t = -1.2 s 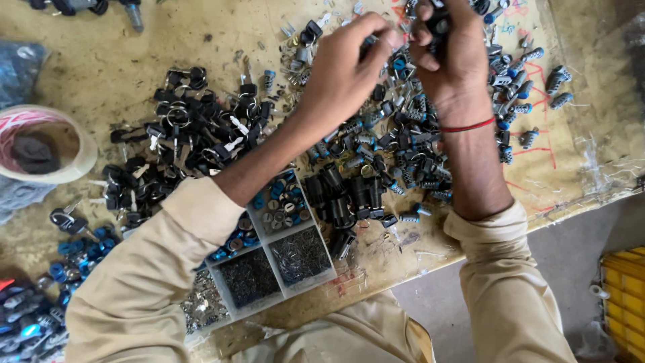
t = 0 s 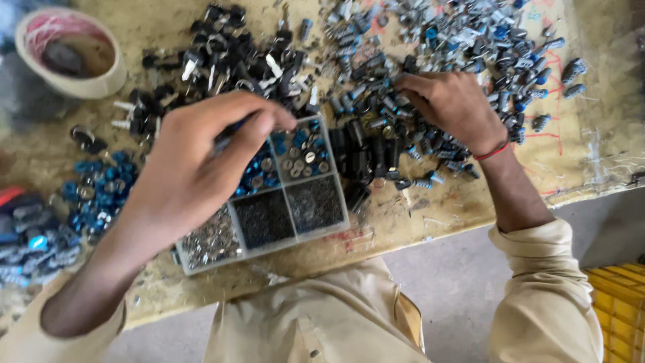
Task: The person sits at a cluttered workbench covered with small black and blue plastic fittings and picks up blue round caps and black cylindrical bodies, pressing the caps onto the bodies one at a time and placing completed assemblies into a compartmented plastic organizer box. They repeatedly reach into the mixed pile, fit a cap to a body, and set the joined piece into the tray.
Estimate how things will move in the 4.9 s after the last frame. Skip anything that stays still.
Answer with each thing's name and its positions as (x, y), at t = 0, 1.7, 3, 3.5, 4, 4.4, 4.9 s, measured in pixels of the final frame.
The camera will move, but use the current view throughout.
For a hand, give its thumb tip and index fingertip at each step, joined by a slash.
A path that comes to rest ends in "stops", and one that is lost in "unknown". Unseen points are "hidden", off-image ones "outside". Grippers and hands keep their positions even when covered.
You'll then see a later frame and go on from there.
bunch of blue-capped lock cylinders: (232, 131) (341, 101) (312, 6) (351, 35) (343, 45) (337, 54) (389, 162)
bunch of blue-capped lock cylinders: hidden (458, 14) hidden (422, 20) (428, 38) (433, 203) (438, 195)
left hand: (266, 121)/(279, 125) (381, 96)/(381, 104) outside/(330, 5) (359, 42)/(356, 19) (357, 46)/(354, 18) (345, 35)/(340, 68) (403, 172)/(400, 154)
right hand: (407, 96)/(398, 87) (443, 22)/(443, 15) (348, 48)/(344, 26) outside/(395, 11) (425, 1)/(414, 34) (407, 200)/(411, 188) (416, 183)/(421, 163)

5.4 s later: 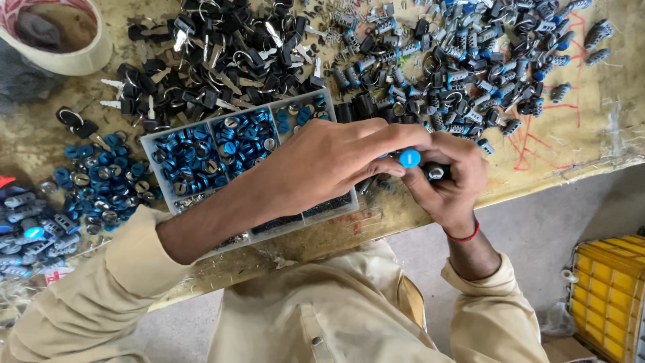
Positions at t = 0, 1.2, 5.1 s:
bunch of blue-capped lock cylinders: (407, 158) (231, 215) hidden
bunch of blue-capped lock cylinders: (435, 172) (255, 212) hidden
left hand: (398, 177)/(427, 138) (191, 204)/(220, 177) outside
right hand: (403, 159)/(431, 139) (257, 197)/(236, 205) outside

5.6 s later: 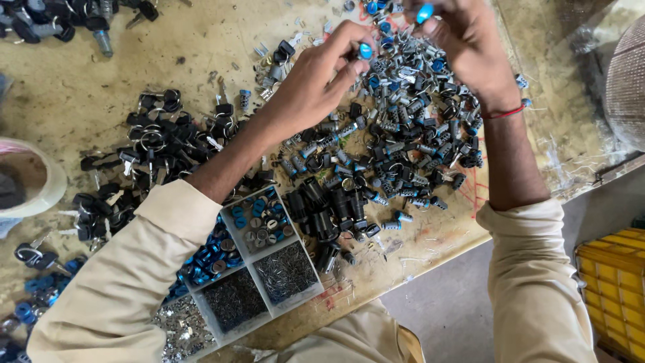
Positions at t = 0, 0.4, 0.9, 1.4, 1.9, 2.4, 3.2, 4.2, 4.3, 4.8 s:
bunch of blue-capped lock cylinders: (362, 50) (300, 64) (300, 92) (299, 117) (306, 117) (318, 125) (264, 102) (325, 141) (328, 145) (292, 147)
bunch of blue-capped lock cylinders: (424, 13) (405, 40) (381, 73) (358, 106) (374, 111) (381, 123) (312, 120) (378, 147) (379, 148) (425, 131)
left hand: (365, 65)/(371, 48) (333, 46)/(328, 59) (275, 118)/(292, 100) (293, 122)/(305, 105) (297, 124)/(308, 105) (314, 127)/(310, 114) (292, 90)/(298, 104) (323, 152)/(319, 126) (325, 151)/(319, 131) (293, 154)/(306, 151)
right hand: (427, 23)/(422, 5) (388, 74)/(365, 59) (329, 114)/(326, 103) (356, 116)/(347, 96) (351, 113)/(349, 93) (340, 132)/(378, 108) (295, 130)/(298, 120) (338, 146)/(345, 133) (342, 147)/(348, 139) (404, 122)/(400, 124)

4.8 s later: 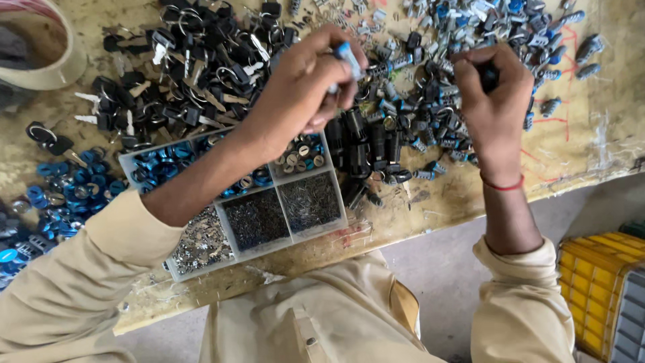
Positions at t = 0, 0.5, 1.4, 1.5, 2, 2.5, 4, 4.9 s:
bunch of blue-capped lock cylinders: (345, 65) (306, 108) (227, 196) (251, 214) outside hidden hidden hidden
bunch of blue-capped lock cylinders: (488, 76) (459, 102) (398, 159) (358, 178) hidden hidden hidden hidden
left hand: (346, 70)/(357, 73) (371, 199)/(371, 176) (214, 164)/(242, 177) (219, 187)/(260, 189) outside outside (415, 71)/(428, 47) (451, 58)/(467, 46)
right hand: (466, 61)/(461, 63) (451, 144)/(442, 144) (438, 147)/(393, 125) (362, 190)/(343, 151) (307, 198)/(299, 199) (459, 116)/(448, 123) (454, 64)/(463, 47) (513, 49)/(507, 46)

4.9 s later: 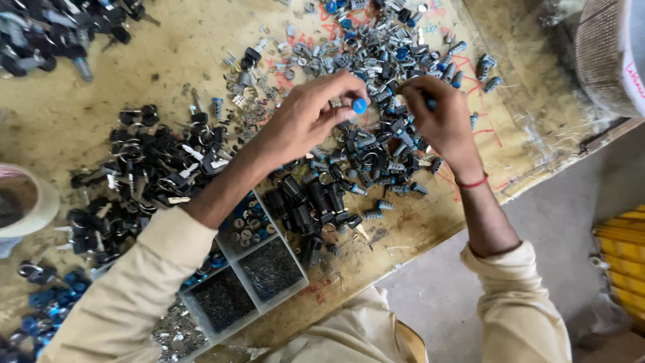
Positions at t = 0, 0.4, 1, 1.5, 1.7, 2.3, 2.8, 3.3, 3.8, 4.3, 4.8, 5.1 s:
blue-capped lock cylinder: (359, 105) (362, 131) (353, 137) (347, 113) (340, 114) (329, 138) (345, 144) (335, 135) (324, 125) hidden hidden hidden
blue-capped lock cylinder: (429, 103) hidden hidden hidden hidden (395, 136) hidden hidden hidden hidden hidden hidden
blue-capped lock cylinder: hidden hidden hidden (387, 112) (378, 112) (357, 121) (364, 129) (357, 140) (372, 118) (354, 136) (354, 148) (377, 129)
left hand: (357, 114)/(364, 102) (355, 144)/(365, 126) (349, 150)/(357, 133) (370, 119)/(368, 113) (370, 119)/(370, 120) (348, 143)/(343, 135) (351, 146)/(351, 127) (350, 157)/(345, 139) (339, 124)/(333, 115) (345, 137)/(340, 128) (352, 164)/(338, 141) (324, 129)/(315, 123)
right hand: (413, 89)/(408, 88) (398, 97)/(387, 90) (387, 102)/(392, 103) (398, 109)/(402, 121) (385, 111)/(383, 115) (359, 131)/(363, 127) (373, 124)/(384, 143) (361, 133)/(363, 152) (384, 113)/(385, 138) (362, 131)/(359, 148) (358, 144)/(356, 157) (386, 122)/(388, 145)

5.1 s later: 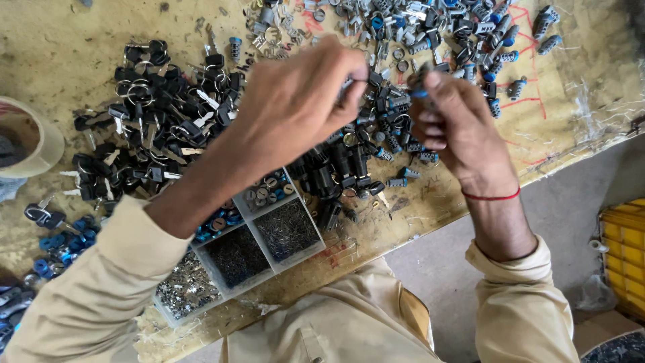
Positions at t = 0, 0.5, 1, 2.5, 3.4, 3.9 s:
blue-capped lock cylinder: hidden hidden hidden (345, 101) (303, 93) (347, 115)
blue-capped lock cylinder: (420, 83) (393, 107) (393, 108) (397, 114) (462, 76) (408, 113)
left hand: (359, 80)/(352, 69) (385, 113)/(382, 90) (381, 119)/(378, 104) (383, 127)/(376, 115) (342, 102)/(337, 99) (392, 128)/(388, 102)
right hand: (433, 75)/(429, 104) (403, 105)/(392, 122) (408, 107)/(400, 127) (390, 123)/(404, 104) (471, 85)/(452, 84) (417, 123)/(415, 98)

